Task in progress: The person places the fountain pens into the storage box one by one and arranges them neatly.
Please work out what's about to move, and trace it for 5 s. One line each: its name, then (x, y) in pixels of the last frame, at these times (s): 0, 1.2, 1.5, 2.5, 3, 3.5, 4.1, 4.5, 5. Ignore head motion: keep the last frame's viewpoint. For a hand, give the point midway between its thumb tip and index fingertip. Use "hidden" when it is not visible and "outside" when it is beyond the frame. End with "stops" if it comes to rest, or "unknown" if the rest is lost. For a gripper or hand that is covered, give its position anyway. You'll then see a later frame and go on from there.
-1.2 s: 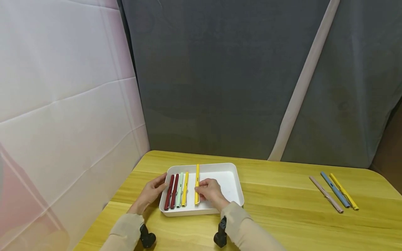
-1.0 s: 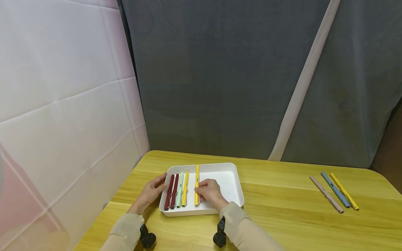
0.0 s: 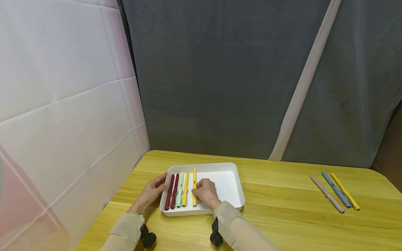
right hand: (185, 189) (185, 187) (184, 188) (181, 187) (181, 186) (182, 186) (183, 185) (188, 182) (200, 177)

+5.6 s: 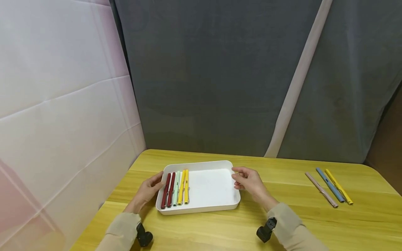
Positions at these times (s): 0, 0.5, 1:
right hand: (223, 172) (242, 172) (262, 174)

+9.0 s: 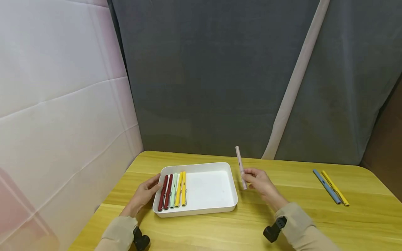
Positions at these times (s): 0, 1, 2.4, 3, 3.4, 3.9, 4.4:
pale pink fountain pen: (241, 167) (225, 171) (212, 176) (210, 176) (207, 177) (203, 179) (198, 181)
right hand: (233, 172) (216, 176) (202, 179) (200, 180) (199, 179) (194, 181) (190, 183)

